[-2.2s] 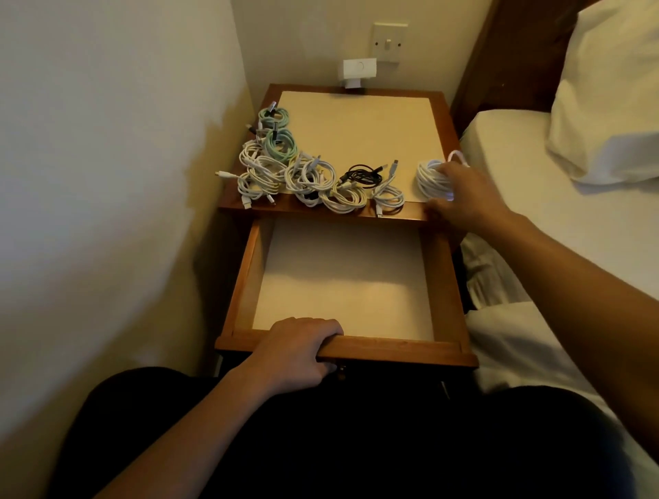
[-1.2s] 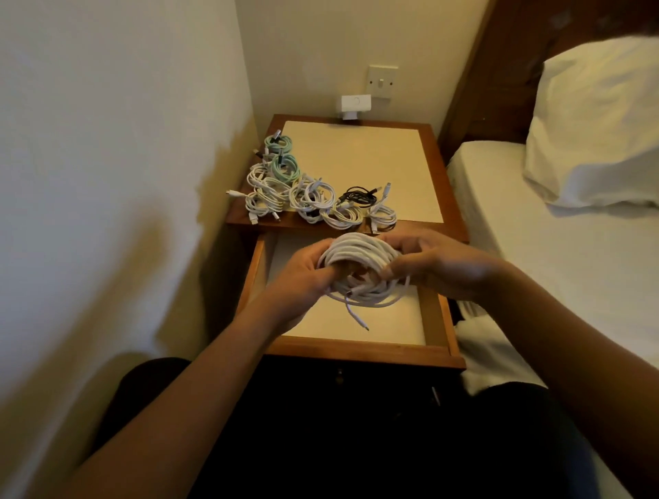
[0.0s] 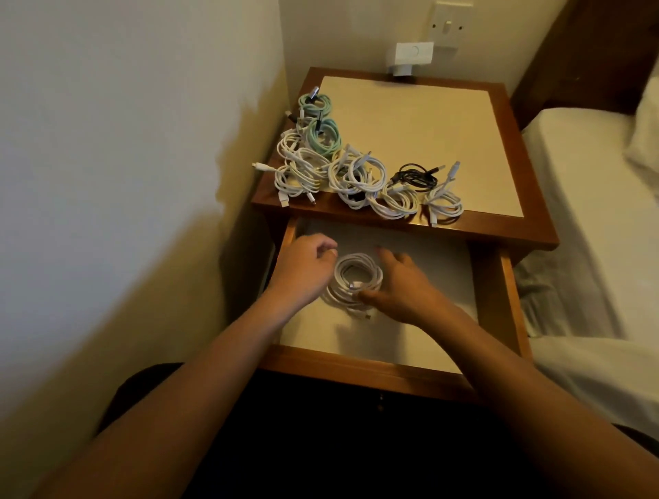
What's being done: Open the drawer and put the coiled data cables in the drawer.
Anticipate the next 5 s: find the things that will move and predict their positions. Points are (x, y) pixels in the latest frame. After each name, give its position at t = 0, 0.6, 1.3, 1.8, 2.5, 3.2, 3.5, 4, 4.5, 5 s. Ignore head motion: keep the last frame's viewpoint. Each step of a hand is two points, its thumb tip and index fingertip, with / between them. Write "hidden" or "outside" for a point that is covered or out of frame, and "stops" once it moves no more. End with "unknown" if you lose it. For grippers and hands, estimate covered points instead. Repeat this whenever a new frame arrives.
large white coiled cable: (353, 281) (329, 232) (334, 228) stops
bunch of white coiled cables: (356, 175) (356, 175) (353, 173) (350, 170) (388, 143) (405, 88) (383, 227) (345, 248) (352, 271) (350, 253)
white coiled cable: (308, 168) (308, 168) (308, 168) (311, 167) (319, 151) (350, 227) (339, 277) (322, 285) (316, 279) hidden
cream coiled cable: (394, 202) (394, 202) hidden hidden (413, 183) (420, 149) (420, 157) stops
left hand: (332, 247)/(337, 244) (287, 257)/(280, 236) (287, 256)/(287, 243) (296, 186)/(301, 154) (310, 136)/(320, 133) (337, 245)/(355, 225) (335, 289)/(348, 281) (309, 278)/(325, 258) (325, 309)/(340, 284) (323, 283)/(326, 251)
right hand: (353, 295)/(372, 248) (331, 245)/(343, 222) (355, 194)/(351, 179) (343, 188)/(347, 170) (377, 142)/(386, 128) (416, 86)/(420, 72) (390, 239)/(389, 215) (352, 270)/(349, 255) (380, 289)/(372, 264) (369, 273)/(364, 251)

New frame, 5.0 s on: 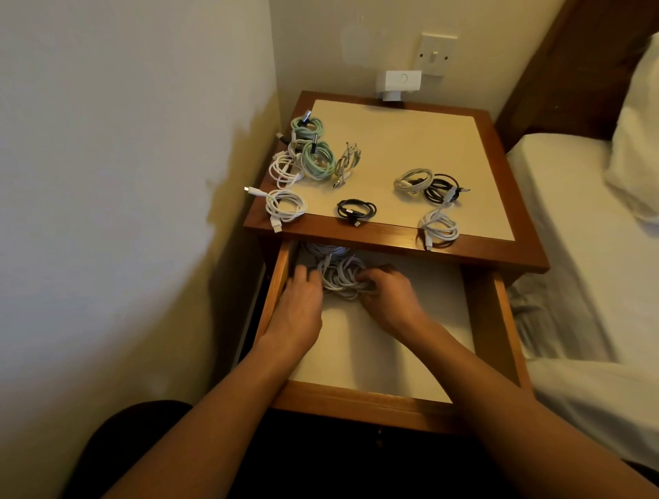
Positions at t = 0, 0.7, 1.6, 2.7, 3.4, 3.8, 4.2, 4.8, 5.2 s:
cream coiled cable: (414, 182) (414, 182) (425, 183) (312, 336) (302, 336) stops
white coiled cable: (439, 227) (439, 227) (455, 232) (346, 341) (349, 337) (349, 337) (349, 337) hidden hidden
black coiled cable: (442, 189) (442, 189) (442, 189) (442, 189) (433, 185) (411, 239) (345, 341) (356, 354) (356, 354)
small black coiled cable: (356, 210) (356, 210) (356, 210) (356, 210) (364, 211) (347, 232) (312, 349) (295, 368) (295, 368)
thin white coiled cable: hidden hidden (378, 286) (378, 286) (378, 286) (378, 286) (378, 286) (381, 283) (394, 314)
small white coiled cable: hidden hidden hidden hidden hidden hidden hidden (366, 280) (373, 303)
left hand: (316, 307)/(320, 274) (325, 296)/(333, 288) (416, 183)/(415, 188) (312, 331)/(313, 327) (350, 219)/(356, 208) (337, 250)/(345, 233) (306, 348)/(307, 347) (308, 301)/(320, 295) (303, 293)/(315, 284)
right hand: (363, 296)/(358, 274) (370, 293)/(363, 274) (453, 250)/(442, 241) (362, 353)/(350, 324) (437, 196)/(438, 183) (417, 251)/(410, 239) (347, 366)/(352, 356) (389, 299)/(383, 296) (399, 326)/(393, 313)

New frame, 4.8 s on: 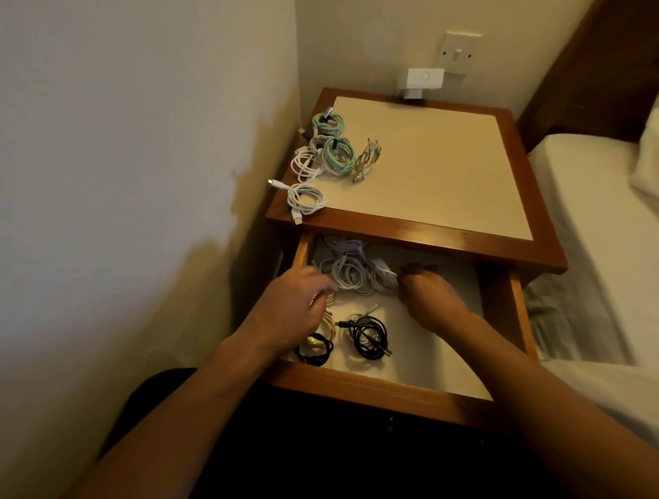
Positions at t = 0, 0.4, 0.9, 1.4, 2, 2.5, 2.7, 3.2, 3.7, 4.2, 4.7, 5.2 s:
white coiled USB cable: (305, 199) (305, 199) (305, 199) (305, 199) (305, 199) (305, 199) (308, 197) (308, 204) (332, 289) (326, 319) (319, 321) (319, 321)
beige coiled cable: (367, 160) (367, 160) (367, 160) (367, 160) (367, 160) (367, 160) (367, 160) (367, 168) (370, 306) (362, 331) (367, 336) (367, 336)
large mint green coiled cable: (338, 155) (338, 155) (338, 155) (338, 155) (338, 155) (338, 155) (338, 155) (338, 155) (338, 155) (338, 155) (336, 157) (387, 169)
white coiled cable: (307, 163) (307, 163) (307, 163) (307, 163) (307, 163) (307, 163) (307, 163) (307, 163) (307, 163) (307, 163) (307, 156) (308, 180)
thin white coiled cable: (396, 278) (408, 308) (423, 321) (466, 298) (362, 286) (335, 334) stops
small white coiled cable: (381, 275) (389, 296) (407, 306) (408, 304) (385, 299) (365, 295) stops
left hand: (326, 290)/(337, 285) (322, 282)/(333, 275) (399, 308)/(392, 298) (407, 313)/(401, 309) (328, 272)/(345, 266) (304, 247)/(315, 242) (311, 218)/(321, 197) (300, 221)/(312, 216) (330, 310)/(353, 295) (330, 310)/(337, 290) (319, 178)/(316, 166) (310, 189)/(313, 179)
right hand: (404, 294)/(398, 291) (413, 319)/(407, 306) (431, 332)/(424, 324) (475, 313)/(470, 306) (368, 300)/(364, 294) (351, 338)/(339, 318) (366, 246)/(359, 237) (376, 167)/(370, 158) (371, 320)/(365, 307) (367, 327)/(357, 319) (335, 170)/(340, 158) (376, 184)/(381, 184)

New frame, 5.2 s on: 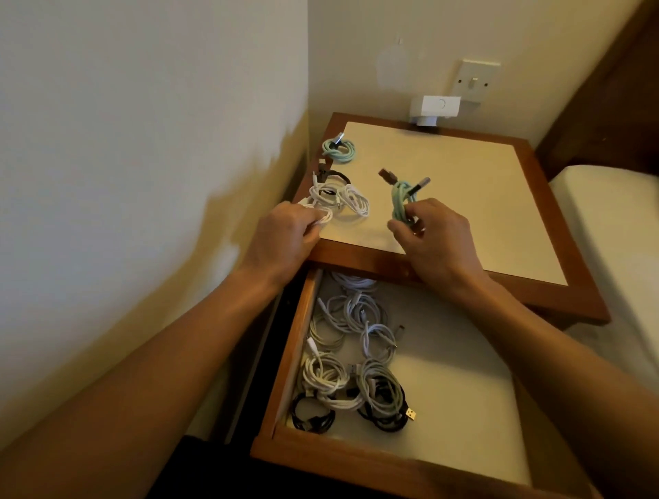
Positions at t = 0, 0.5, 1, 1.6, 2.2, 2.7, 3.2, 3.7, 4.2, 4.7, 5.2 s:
wooden drawer: (420, 381) (420, 381) (420, 381) (420, 381) (420, 381) (420, 381) (421, 381) (416, 388) (415, 394) stops
large mint green coiled cable: (404, 203) (364, 345) (368, 365) stops
white coiled cable: (317, 212) (340, 260) (333, 333) (330, 355) stops
white coiled cable: (354, 201) (354, 201) (354, 201) (373, 257) (369, 413) (370, 446) stops
white coiled cable: (327, 194) (327, 194) (327, 194) (323, 214) (339, 405) (317, 414) stops
short black coiled cable: (333, 176) (333, 176) (333, 176) (333, 176) (333, 176) (333, 176) (333, 176) (333, 176) (333, 176) (338, 189) (344, 242)
small mint green coiled cable: (339, 150) (339, 150) (339, 150) (339, 150) (339, 150) (339, 150) (339, 150) (339, 150) (339, 150) (337, 150) (400, 260)
left hand: (319, 223)/(323, 211) (333, 288)/(346, 263) (330, 361)/(336, 354) (324, 222)/(315, 227) (334, 412)/(314, 404) (330, 349)/(322, 342) (298, 367)/(304, 330) (295, 394)/(292, 341) (323, 239)/(322, 215) (334, 195)/(339, 185) (338, 265)/(343, 254)
right hand: (393, 220)/(398, 219) (367, 378)/(358, 357) (369, 238)/(364, 221) (382, 257)/(377, 251) (393, 431)/(365, 417) (383, 482)/(379, 431) outside/(401, 491) outside (374, 260)/(365, 245) (347, 168)/(340, 152) (400, 275)/(401, 268)

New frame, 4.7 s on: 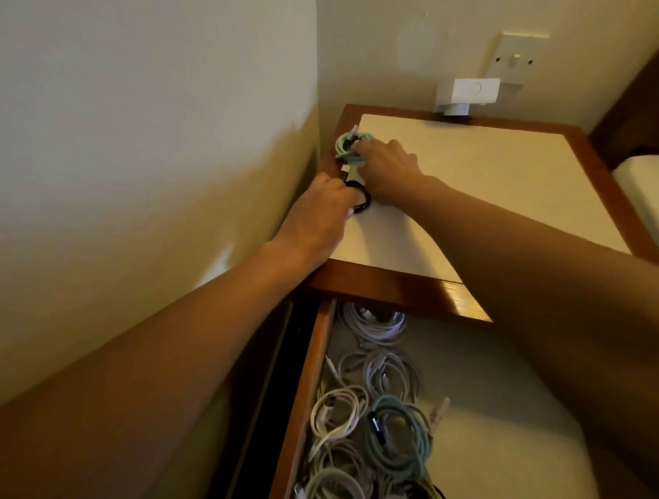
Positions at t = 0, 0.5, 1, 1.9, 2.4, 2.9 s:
wooden drawer: (458, 432) (458, 432) (458, 432) outside (491, 425) (497, 438)
short black coiled cable: (356, 196) (368, 271) (366, 363) (382, 441) hidden hidden
small mint green coiled cable: (353, 147) (445, 294) (426, 390) (474, 477) (474, 477) hidden
left hand: (350, 202)/(357, 190) (360, 301)/(367, 285) (349, 386)/(354, 387) outside outside/(425, 463) outside/(261, 467)
right hand: (365, 168)/(356, 150) (441, 310)/(441, 298) (441, 431)/(417, 390) outside outside/(502, 487) outside

